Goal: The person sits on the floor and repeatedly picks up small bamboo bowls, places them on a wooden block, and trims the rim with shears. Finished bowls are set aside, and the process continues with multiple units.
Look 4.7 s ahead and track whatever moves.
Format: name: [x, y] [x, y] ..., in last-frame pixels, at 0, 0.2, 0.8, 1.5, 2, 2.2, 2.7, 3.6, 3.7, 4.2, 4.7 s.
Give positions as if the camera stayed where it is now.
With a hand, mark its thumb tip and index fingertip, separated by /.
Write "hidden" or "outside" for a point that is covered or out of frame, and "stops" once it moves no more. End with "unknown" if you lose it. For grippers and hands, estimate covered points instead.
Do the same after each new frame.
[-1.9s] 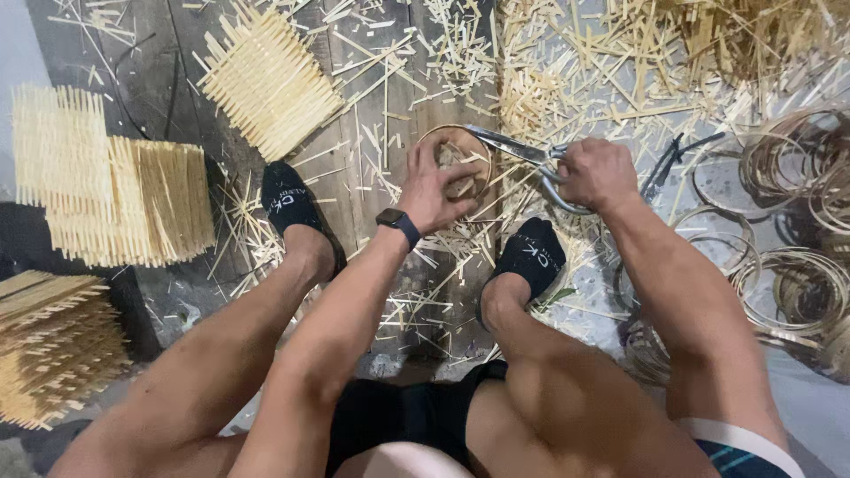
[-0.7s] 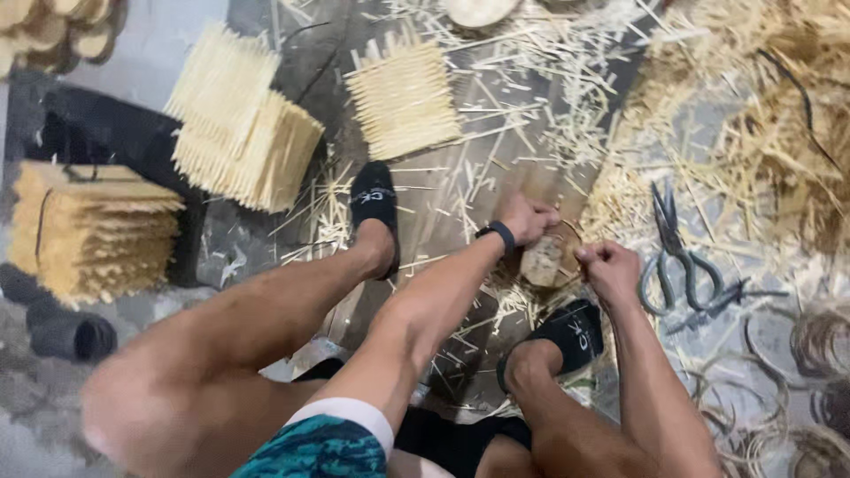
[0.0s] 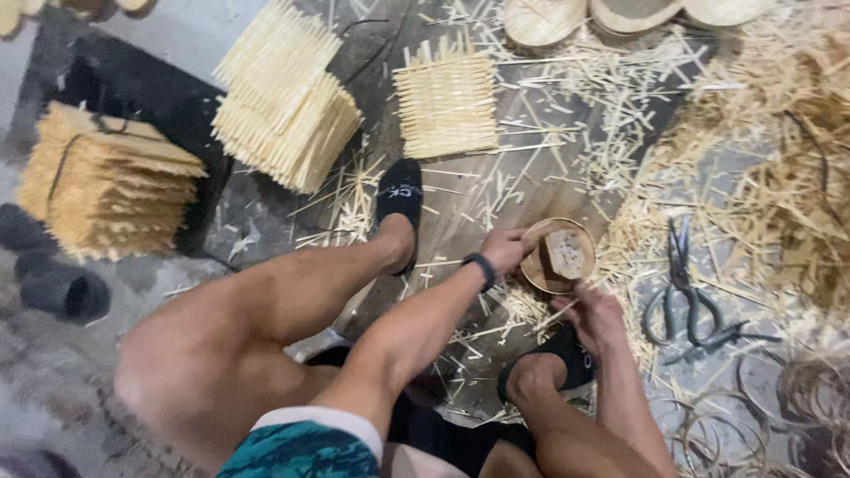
round wooden mold block: [562, 255] [554, 262] [577, 269] [586, 275] [591, 265] [564, 256] [540, 245] hidden hidden hidden hidden
small woven bamboo bowl: [556, 255] [552, 261] [574, 252] [539, 237] hidden hidden hidden hidden hidden hidden hidden
woven bamboo mat: [445, 100] [445, 100] [445, 100] [445, 100] [445, 100] [445, 100] [447, 94] [555, 254] [550, 252] [559, 269] [559, 269]
left hand: [538, 241]/[538, 238] [530, 262]/[529, 260] [582, 240]/[577, 230] [546, 190]/[529, 211] [561, 187]/[547, 188] [555, 229]/[559, 241] [441, 140]/[443, 110] [512, 258]/[505, 225] [506, 239]/[494, 219] [477, 223]/[463, 196] [473, 183]/[458, 157]
right hand: [575, 284]/[570, 286] [564, 294]/[559, 290] [563, 269]/[560, 270] [577, 287]/[582, 288] [592, 282]/[586, 279] [598, 273]/[578, 265] [557, 266]/[558, 262] [565, 269]/[572, 267] [564, 269]/[572, 269] [642, 318]/[660, 318] [733, 392]/[741, 391]

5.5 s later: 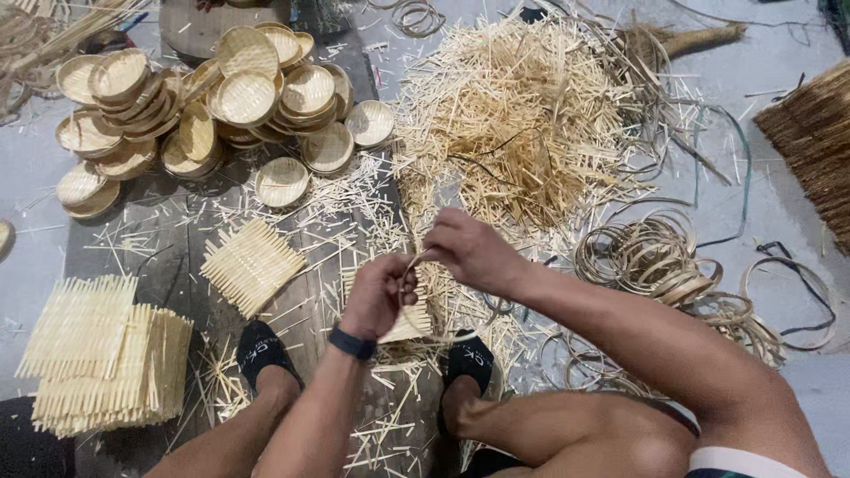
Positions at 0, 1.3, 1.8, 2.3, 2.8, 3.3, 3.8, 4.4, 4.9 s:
thin bamboo ring: [452, 299] [402, 259] [397, 296] [398, 310] [395, 309] [394, 312] [389, 319] [380, 323] [387, 327]
left hand: [401, 245]/[411, 260] [351, 268]/[351, 277] [362, 289]/[362, 288] [369, 312]/[363, 307] [369, 313]/[359, 306] [374, 309]/[361, 311] [364, 321]/[351, 314] [353, 315]/[340, 314] [365, 311]/[355, 301]
right hand: [422, 259]/[426, 250] [421, 260]/[410, 278] [426, 290]/[429, 287] [425, 301]/[428, 291] [419, 297]/[425, 292] [417, 297]/[428, 304] [419, 299]/[416, 295] [409, 308]/[412, 304] [402, 310]/[415, 320]

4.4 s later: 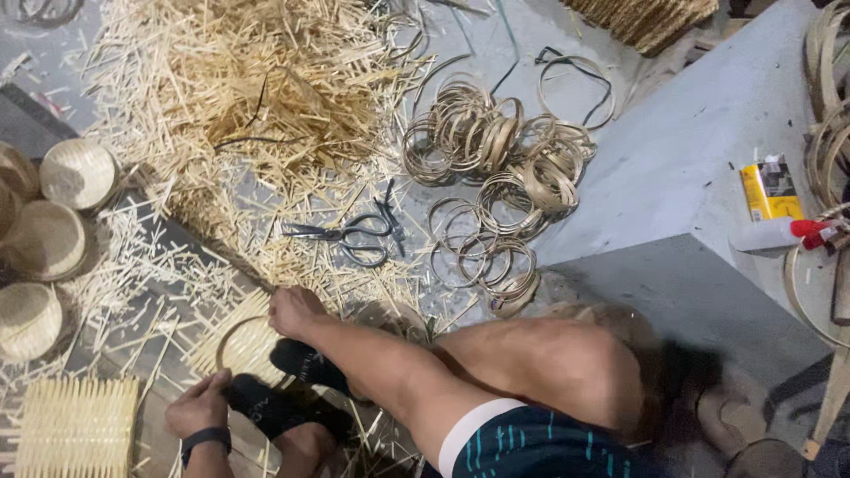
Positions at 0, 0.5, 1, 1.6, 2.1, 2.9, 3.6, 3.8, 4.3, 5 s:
metal shears: [343, 236] [343, 236] [343, 236] [343, 236] [343, 236] [343, 236] [357, 253] [326, 270] [308, 275] [317, 264]
round wooden mold block: hidden hidden hidden hidden hidden [256, 326] [274, 311] stops
woven bamboo mat: [243, 345] [243, 345] [243, 345] [243, 345] [250, 337] [255, 333] [253, 310] [249, 315] [248, 313] [255, 316]
thin bamboo ring: [255, 352] [265, 350] [271, 332] [269, 330] [263, 337] hidden hidden hidden hidden hidden
left hand: [227, 365]/[214, 372] [233, 352]/[217, 350] [237, 300]/[239, 298] [243, 289]/[242, 307] [223, 334]/[227, 346] [275, 361]/[273, 347] [300, 327]/[248, 293] [298, 324]/[243, 307] [295, 324]/[247, 307] [285, 330]/[267, 295]
right hand: [266, 321]/[268, 315] [262, 327]/[284, 325] [276, 353]/[295, 364] [256, 294]/[280, 298] [208, 326]/[235, 316] [360, 227]/[359, 213] [353, 273]/[371, 252] [335, 282]/[339, 253] [335, 265]/[341, 245] [334, 263]/[335, 238]

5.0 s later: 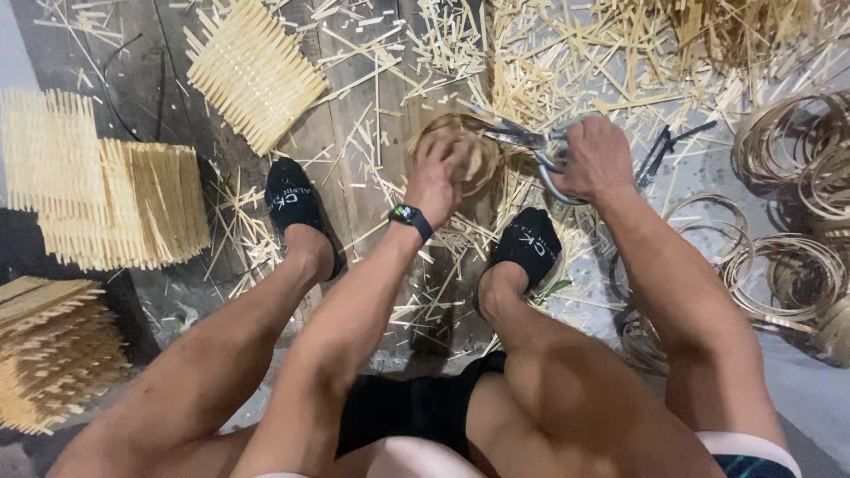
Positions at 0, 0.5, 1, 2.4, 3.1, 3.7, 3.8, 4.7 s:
metal shears: [534, 143] [523, 143] [526, 145] [514, 141] [541, 142] [538, 145] [527, 153] [603, 125]
round wooden mold block: [460, 157] [457, 152] [452, 153] [447, 148] [450, 146] [453, 153] [453, 154] [469, 183]
woven bamboo mat: [456, 155] [454, 152] [449, 153] [445, 148] [448, 143] [452, 152] [452, 152] [473, 175]
left hand: [454, 179]/[475, 136] [463, 187]/[479, 152] [454, 179]/[443, 124] [470, 179]/[475, 137] [471, 178]/[456, 120] [454, 192]/[477, 142] [455, 191]/[477, 141] [473, 132]/[471, 126]
right hand: [549, 162]/[577, 138] [545, 163]/[571, 138] [555, 161]/[574, 149] [540, 162]/[570, 151] [555, 155]/[571, 152] [544, 167]/[572, 149] [541, 175]/[570, 161] [502, 158]/[506, 162]

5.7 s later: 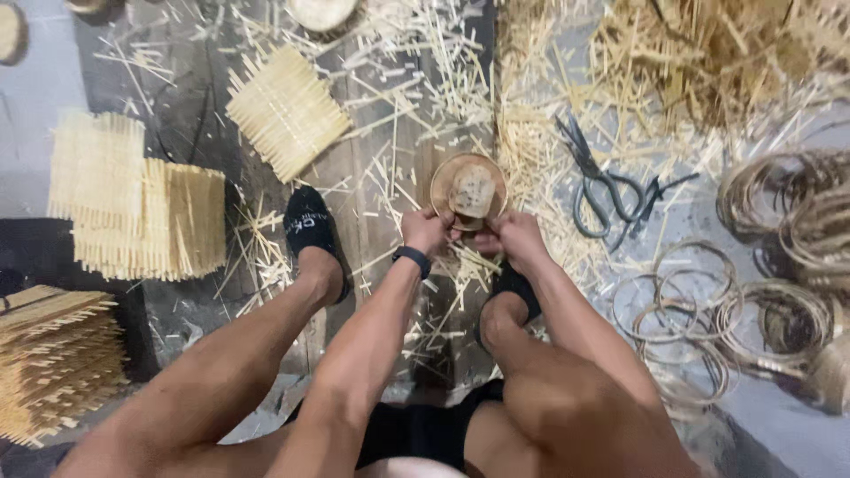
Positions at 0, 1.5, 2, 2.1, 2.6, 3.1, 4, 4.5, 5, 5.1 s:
round wooden mold block: [470, 191] [527, 210] [487, 204] [481, 208] [449, 185] [450, 186] hidden hidden hidden hidden
woven bamboo mat: [467, 191] [347, 18] hidden hidden hidden hidden hidden hidden hidden hidden
woven bamboo mat: [288, 113] [288, 113] [288, 113] [288, 113] [283, 98] [236, 79] [446, 197] stops
thin bamboo ring: hidden hidden hidden hidden hidden hidden hidden hidden [656, 180] [611, 167]
left hand: [451, 211]/[450, 207] [287, 18]/[329, 33] [465, 188]/[472, 198] [463, 190]/[462, 185] [317, 137]/[288, 111] [266, 100]/[272, 116] [404, 205]/[396, 195] [329, 180]/[313, 166] [541, 199]/[548, 187] [535, 183]/[558, 171]
right hand: [494, 217]/[492, 221] [540, 205]/[548, 219] [516, 196]/[491, 201] [519, 188]/[492, 188] [478, 202]/[472, 193] [513, 183]/[502, 187] [491, 207]/[503, 195] [718, 308]/[744, 296] [707, 188]/[711, 195] [681, 170]/[688, 177]

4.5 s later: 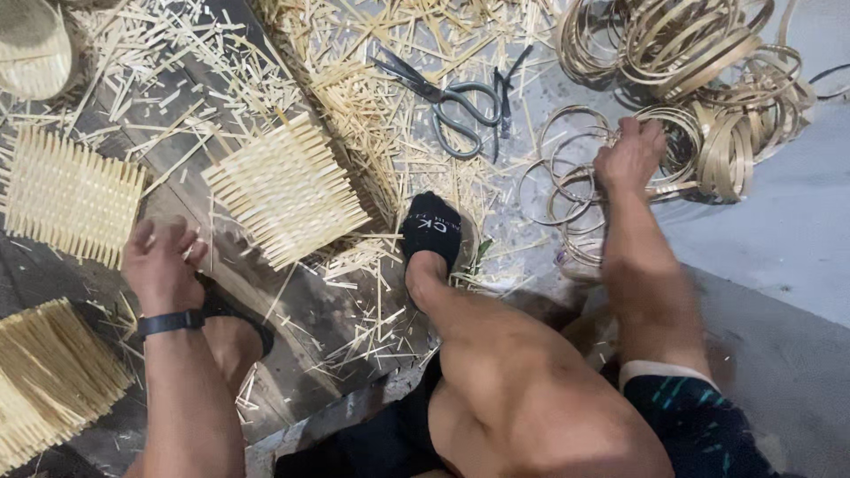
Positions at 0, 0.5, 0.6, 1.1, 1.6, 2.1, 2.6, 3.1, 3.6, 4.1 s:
thin bamboo ring: hidden [463, 57] [396, 69] [344, 230] [263, 164] [278, 194] [313, 165] [309, 165] [311, 161] [316, 165]
left hand: [173, 227]/[152, 221] [366, 136]/[374, 119] [330, 127]/[353, 100] [169, 106]/[268, 187] [138, 117]/[209, 127] [198, 122]/[199, 159] [257, 161]/[250, 156] [272, 180]/[261, 175] [277, 177]/[263, 172] [282, 179]/[271, 180]
right hand: [604, 145]/[619, 122] [509, 41]/[518, 46] [462, 36]/[474, 40] [269, 186]/[263, 173] [217, 148]/[217, 92] [272, 108]/[332, 133] [339, 126]/[345, 119] [338, 138]/[340, 129] [339, 136]/[340, 127] [343, 135]/[347, 126]

